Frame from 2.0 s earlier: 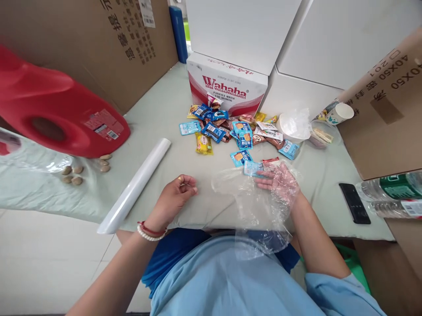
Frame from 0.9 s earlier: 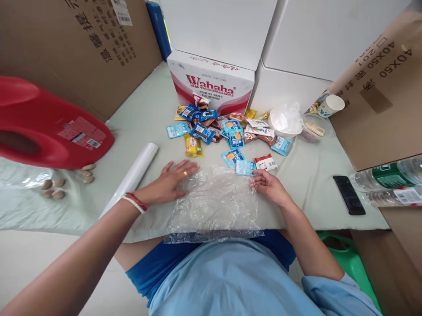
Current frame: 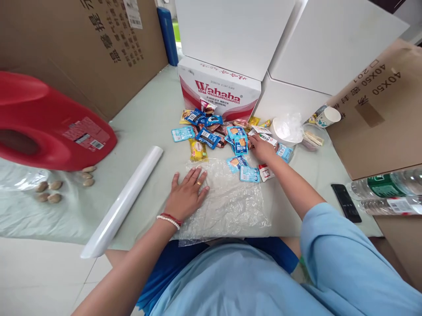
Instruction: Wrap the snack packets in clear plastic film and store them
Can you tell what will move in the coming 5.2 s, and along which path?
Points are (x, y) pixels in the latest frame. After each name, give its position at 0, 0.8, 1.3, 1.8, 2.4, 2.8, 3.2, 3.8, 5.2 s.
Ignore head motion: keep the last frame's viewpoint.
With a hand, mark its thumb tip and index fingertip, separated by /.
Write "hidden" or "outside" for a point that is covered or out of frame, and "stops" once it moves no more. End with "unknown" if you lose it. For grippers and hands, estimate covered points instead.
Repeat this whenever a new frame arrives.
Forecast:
orange-brown snack packet: (251, 140) (217, 192) (220, 190) (221, 194) stops
light blue snack packet: (241, 141) (241, 141) (241, 141) (241, 141) (241, 141) (243, 143) (228, 188) stops
long white snack packet: (268, 139) (268, 139) (268, 139) (260, 136) (252, 144) (260, 152) stops
left hand: (207, 188)/(208, 174) (208, 187)/(208, 173) (208, 187)/(208, 172) (208, 187)/(208, 172) (208, 188)/(208, 172) (208, 188)/(208, 172) (208, 187)/(208, 173) (209, 188)/(208, 173) (195, 203)/(196, 205)
right hand: (254, 147)/(248, 138) (233, 185)/(233, 178) (226, 201)/(215, 189) (265, 147)/(266, 138) (253, 147)/(254, 148) (243, 151)/(245, 145) (235, 179)/(232, 180) (230, 199)/(222, 181) (245, 186)/(246, 188)

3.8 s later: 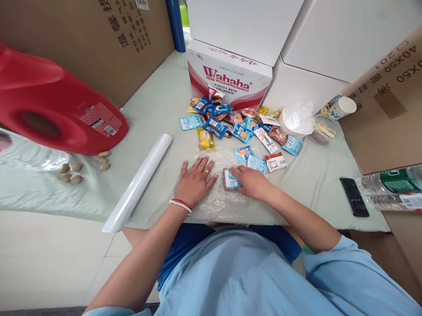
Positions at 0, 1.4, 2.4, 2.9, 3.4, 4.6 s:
clear plastic film sheet: (231, 191) (227, 185) (227, 175) (230, 170) (221, 178) (226, 179)
left hand: (215, 175)/(215, 161) (203, 189)/(204, 191) (182, 179)/(177, 176) (230, 179)/(234, 173) (228, 183)/(230, 183) (211, 181)/(205, 182)
right hand: (236, 187)/(228, 170) (251, 174)/(252, 177) (251, 169)/(256, 173) (230, 157)/(228, 146) (234, 177)/(226, 176) (234, 191)/(219, 192)

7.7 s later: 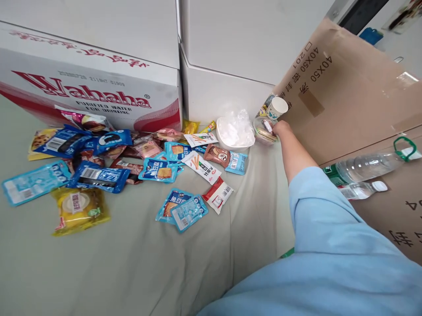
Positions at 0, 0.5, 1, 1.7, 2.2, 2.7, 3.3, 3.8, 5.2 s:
clear plastic film sheet: (273, 129) (265, 124) (267, 128) stops
clear plastic film sheet: hidden hidden (233, 126) (165, 292) (143, 312) (130, 306) outside outside (167, 299)
orange-brown snack packet: (273, 129) (265, 124) (267, 128) stops

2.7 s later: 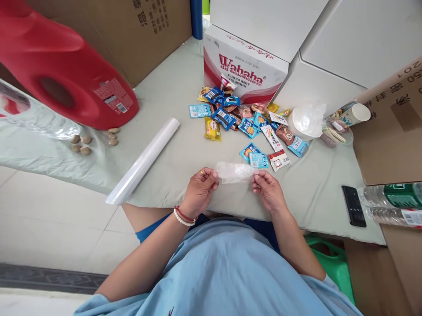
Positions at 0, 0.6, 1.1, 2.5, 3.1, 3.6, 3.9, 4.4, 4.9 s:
clear plastic film sheet: (235, 173) (248, 193) (237, 182) (245, 185) (240, 187) (219, 190) (221, 186) (226, 184) (226, 183)
left hand: (221, 173)/(214, 177) (225, 186)/(218, 185) (242, 175)/(237, 180) (232, 203)/(232, 191) (228, 177)/(227, 183) (171, 169)/(169, 167) (222, 202)/(220, 208) (204, 162)/(203, 148) (211, 165)/(215, 156)
right hand: (255, 175)/(254, 175) (252, 176)/(253, 181) (239, 190)/(237, 176) (262, 176)/(264, 176) (252, 188)/(258, 171) (262, 176)/(263, 170) (260, 173)/(261, 165) (273, 166)/(276, 157) (239, 225)/(229, 213)

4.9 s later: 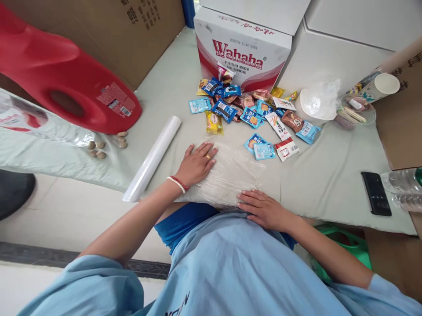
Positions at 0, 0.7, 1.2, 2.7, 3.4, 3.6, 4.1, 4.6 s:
dark blue snack packet: (225, 111) (225, 111) (225, 111) (238, 141) (232, 167) (230, 167) (234, 165) (234, 165)
blue snack packet with orange picture: (252, 118) (252, 118) (248, 112) (266, 134) stops
left hand: (214, 159)/(218, 150) (227, 159)/(228, 146) (216, 161)/(215, 145) (214, 161)/(214, 146) (215, 161)/(215, 146) (214, 161)/(215, 146) (202, 173)/(211, 158) (196, 189)/(200, 192)
right hand: (247, 216)/(236, 205) (249, 188)/(244, 174) (246, 123)/(242, 115) (237, 150)/(236, 132) (236, 176)/(230, 161) (233, 175)/(230, 161) (251, 196)/(241, 181) (261, 190)/(257, 195)

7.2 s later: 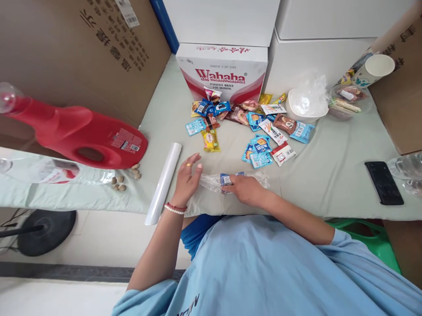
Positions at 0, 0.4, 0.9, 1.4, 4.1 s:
clear plastic film sheet: (231, 183) (226, 183) (237, 176) (237, 179) (340, 90)
dark blue snack packet: (228, 181) (227, 182) (236, 178) (234, 178) (340, 90)
left hand: (203, 166)/(202, 157) (211, 189)/(208, 188) (230, 178)/(237, 174) (235, 177)/(218, 160) (214, 194)/(216, 188)
right hand: (231, 190)/(222, 190) (229, 190)/(223, 190) (242, 197)/(229, 197) (252, 180)/(252, 177) (347, 79)/(345, 80)

